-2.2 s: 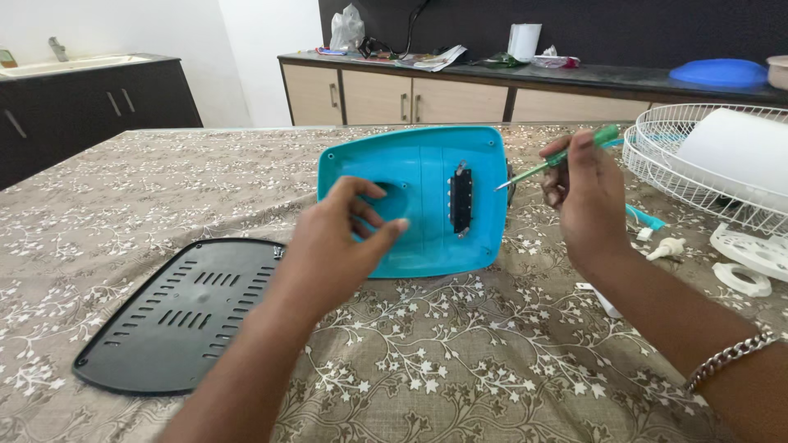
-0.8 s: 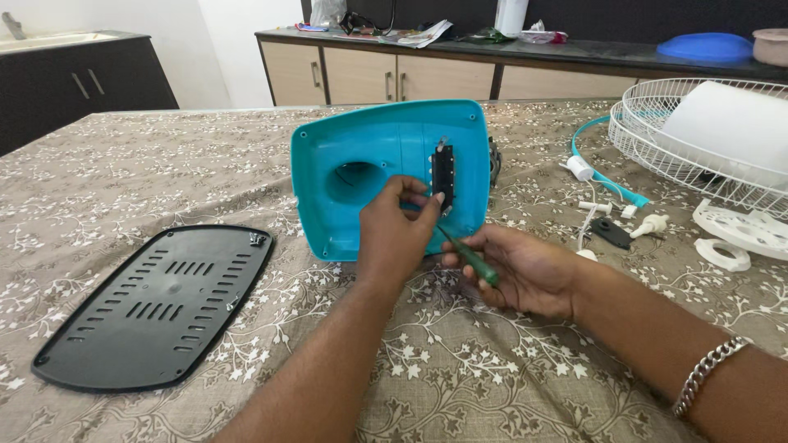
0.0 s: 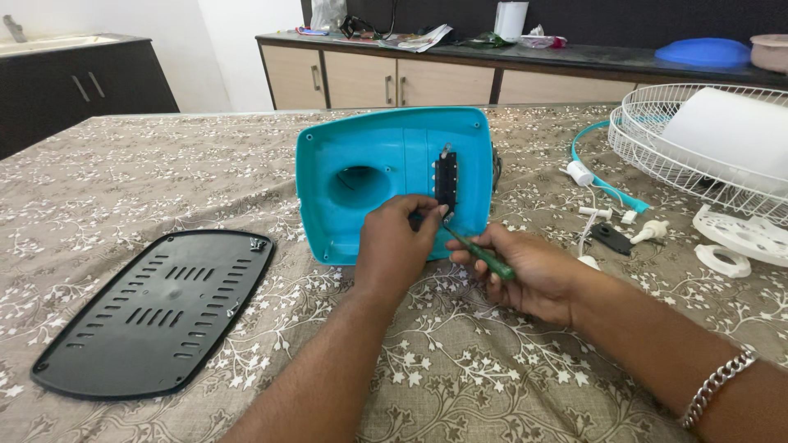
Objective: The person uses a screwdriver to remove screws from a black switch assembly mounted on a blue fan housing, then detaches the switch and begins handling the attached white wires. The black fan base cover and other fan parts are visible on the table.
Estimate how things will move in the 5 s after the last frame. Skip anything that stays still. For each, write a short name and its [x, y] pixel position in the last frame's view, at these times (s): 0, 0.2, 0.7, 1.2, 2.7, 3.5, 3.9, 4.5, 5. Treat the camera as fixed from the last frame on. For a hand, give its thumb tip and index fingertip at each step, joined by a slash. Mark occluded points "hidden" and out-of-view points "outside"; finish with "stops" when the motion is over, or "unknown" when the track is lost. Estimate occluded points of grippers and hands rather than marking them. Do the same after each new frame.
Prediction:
green-handled screwdriver: [478, 251] [481, 250] [482, 248] [481, 250] [488, 243] [459, 217] [458, 224] [475, 256] [483, 246]
right hand: [476, 230]/[453, 251] [478, 231]/[460, 245] [468, 228]/[454, 243] [465, 228]/[450, 241] [464, 221]/[465, 237] [467, 221]/[467, 232] [462, 232]/[472, 226] [468, 224]/[455, 241] [466, 220]/[457, 239]

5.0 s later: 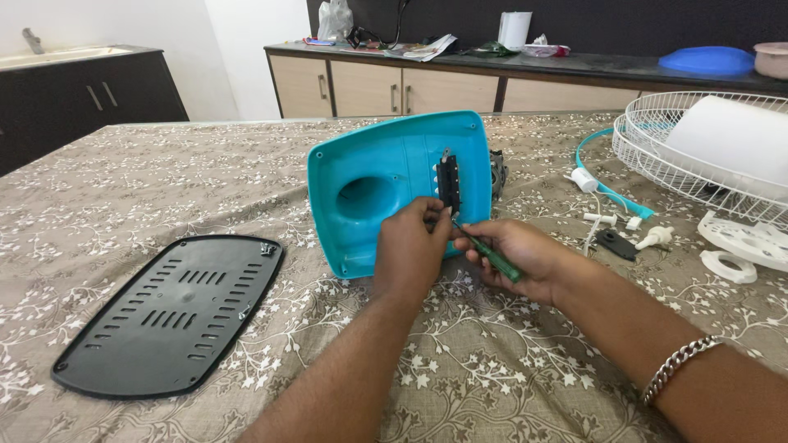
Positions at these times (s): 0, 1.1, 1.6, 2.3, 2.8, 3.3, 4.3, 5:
left hand: [448, 214]/[441, 208] [451, 234]/[447, 194] [451, 233]/[456, 203] [452, 228]/[455, 220] [453, 226]/[451, 220] [451, 229]/[453, 216] stops
right hand: [469, 226]/[460, 244] [472, 225]/[456, 236] [471, 222]/[457, 233] [470, 221]/[465, 243] [485, 234]/[458, 251] stops

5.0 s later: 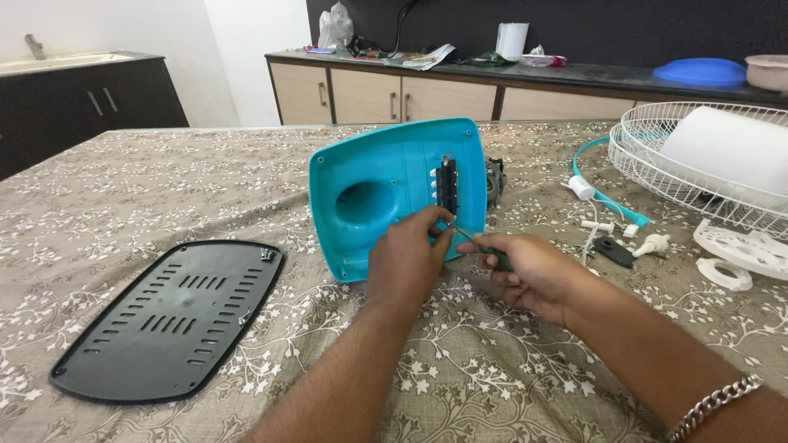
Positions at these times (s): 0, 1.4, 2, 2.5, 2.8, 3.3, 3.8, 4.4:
green-handled screwdriver: [483, 249] [484, 252] [482, 254] [478, 247] [476, 248] [482, 243] [490, 246] [469, 267]
left hand: [452, 235]/[449, 220] [465, 273]/[454, 250] [457, 250]/[440, 229] [452, 235]/[452, 227] [454, 234]/[454, 224] [456, 235]/[455, 224] [454, 237]/[450, 221] [448, 241]/[449, 214]
right hand: [486, 240]/[463, 251] [496, 238]/[475, 258] [491, 243]/[470, 258] [478, 228]/[463, 237] [457, 265]/[458, 234] [481, 263]/[482, 252] [481, 257]/[489, 245] [478, 261]/[461, 270]

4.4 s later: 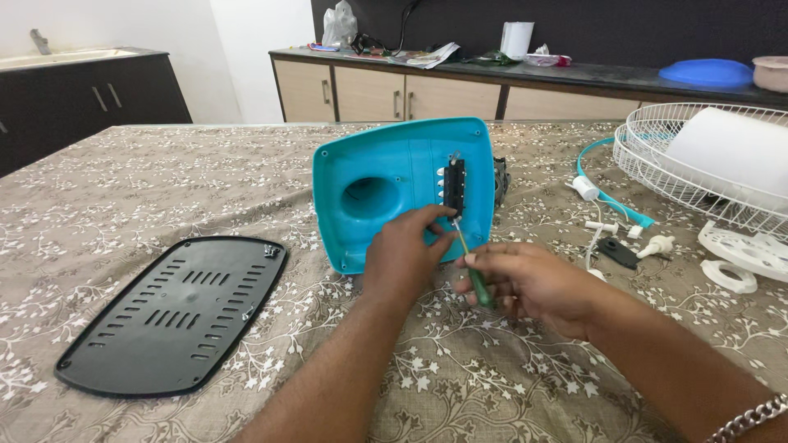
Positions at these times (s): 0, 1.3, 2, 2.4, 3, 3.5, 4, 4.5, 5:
green-handled screwdriver: [472, 266] [477, 266] [484, 266] [477, 261] [477, 265] [470, 255] [462, 262] [451, 252] [496, 243]
left hand: [451, 239]/[452, 212] [454, 237]/[453, 226] [461, 247]/[460, 229] [461, 246]/[460, 236] [461, 249]/[459, 237] [453, 245]/[457, 230] [459, 246]/[463, 231] [447, 245]/[452, 238] [413, 192]/[393, 170]
right hand: [481, 260]/[464, 269] [467, 253]/[467, 274] [470, 248]/[473, 253] [486, 244]/[463, 261] [477, 250]/[461, 264] [480, 241]/[462, 251] [466, 244]/[460, 253] [469, 235]/[461, 263] [484, 219]/[478, 240]

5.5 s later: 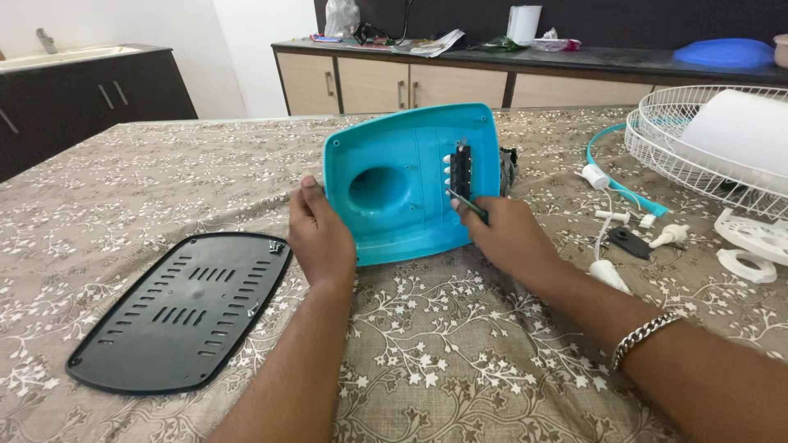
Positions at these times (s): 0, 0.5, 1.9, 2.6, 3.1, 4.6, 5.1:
green-handled screwdriver: [473, 208] [471, 218] [473, 221] [475, 220] [472, 221] [487, 219] [473, 211]
small metal screw: hidden hidden hidden hidden hidden [442, 232] [297, 256]
left hand: [310, 178]/[331, 201] [304, 174]/[326, 195] [310, 171]/[334, 194] [310, 171]/[333, 202] [311, 173]/[336, 197] [441, 227]/[443, 221] [300, 260]/[292, 263]
right hand: [457, 206]/[474, 227] [465, 219]/[473, 221] [470, 228]/[480, 223] [465, 233]/[479, 221] [461, 236]/[472, 221] [452, 230]/[462, 227] [445, 227]/[450, 232]

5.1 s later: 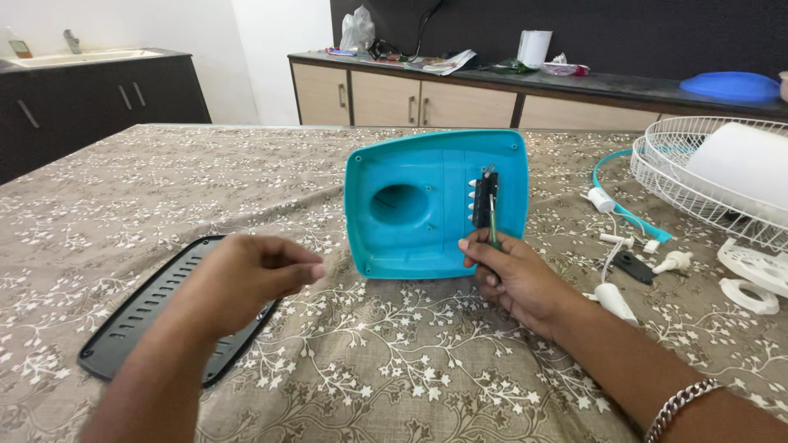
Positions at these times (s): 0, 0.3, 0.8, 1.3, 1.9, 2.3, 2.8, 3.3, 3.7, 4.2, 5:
green-handled screwdriver: [494, 231] [493, 235] [514, 232] [519, 213] [502, 208] [501, 199] [557, 216] [623, 236] [577, 236] [592, 244] [700, 263]
black switch assembly with white buttons: [484, 199] [484, 199] [484, 199] [484, 196] [487, 199] [482, 196] [512, 188] [589, 186] [527, 232] [546, 236] [647, 269]
small metal screw: [323, 267] [252, 305] [268, 307] stops
left hand: [324, 270]/[314, 273] [247, 305]/[243, 302] [267, 249]/[258, 255] [484, 217]/[450, 182] [479, 245]/[473, 200] [487, 243]/[464, 198] [477, 249]/[468, 211] [502, 235]/[487, 219] [535, 257]/[517, 212] [546, 254]/[542, 205] [589, 297]/[581, 256]
right hand: [466, 245]/[470, 250] [465, 245]/[468, 250] [485, 225]/[479, 235] [498, 216]/[505, 204] [471, 215]/[501, 198] [474, 210]/[494, 194] [513, 187]/[507, 190] [609, 180]/[583, 194] [529, 262]/[533, 228] [553, 269]/[542, 217] [655, 300]/[664, 260]

